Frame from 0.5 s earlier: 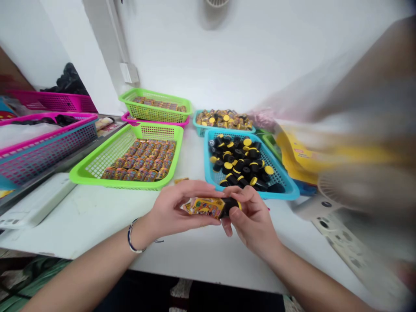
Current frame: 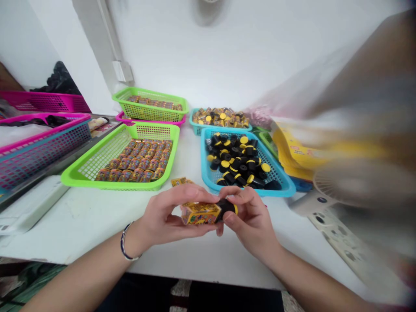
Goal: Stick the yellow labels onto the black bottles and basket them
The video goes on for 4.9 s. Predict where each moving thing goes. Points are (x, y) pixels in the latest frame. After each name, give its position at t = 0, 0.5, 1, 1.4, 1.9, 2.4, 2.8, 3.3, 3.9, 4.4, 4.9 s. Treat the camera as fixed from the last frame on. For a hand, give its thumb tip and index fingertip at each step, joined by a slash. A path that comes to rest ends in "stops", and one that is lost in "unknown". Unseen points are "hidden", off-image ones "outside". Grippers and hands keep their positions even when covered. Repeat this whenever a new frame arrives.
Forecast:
black bottle with yellow cap: (225, 209) (220, 203) (216, 197) (215, 192) (214, 195) (218, 207) (212, 199) (205, 206) (206, 208) (205, 217) (203, 225)
yellow printed label sleeve: (201, 213) (205, 211) (202, 202) (203, 196) (203, 198) (208, 208) (201, 202) (206, 222) (202, 215) hidden hidden
left hand: (213, 228)/(206, 188) (215, 224)/(211, 181) (214, 212)/(209, 172) (220, 213)/(217, 180) (217, 209)/(217, 188) (220, 222)/(211, 179) (220, 214)/(197, 170) (220, 208)/(208, 185) (223, 221)/(213, 182) (225, 233)/(220, 183) (226, 249)/(222, 188)
right hand: (226, 215)/(232, 204) (216, 213)/(213, 186) (224, 199)/(217, 178) (227, 198)/(222, 180) (225, 201)/(225, 185) (223, 214)/(222, 193) (217, 222)/(214, 200) (213, 223)/(209, 201) (211, 221)/(206, 207) (206, 237)/(208, 219) (216, 246)/(203, 232)

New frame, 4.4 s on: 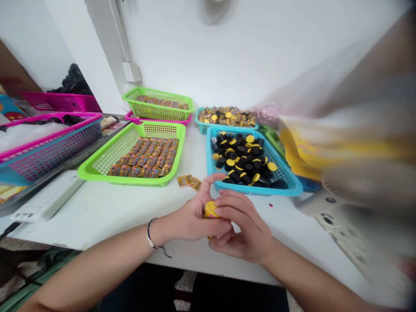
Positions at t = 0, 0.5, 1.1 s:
black bottle with yellow cap: (211, 211) (209, 218) (215, 189)
left hand: (231, 226)/(226, 179) (231, 242)/(228, 184) (232, 203)/(218, 190)
right hand: (212, 231)/(214, 213) (222, 239)/(210, 224) (219, 201)/(222, 183)

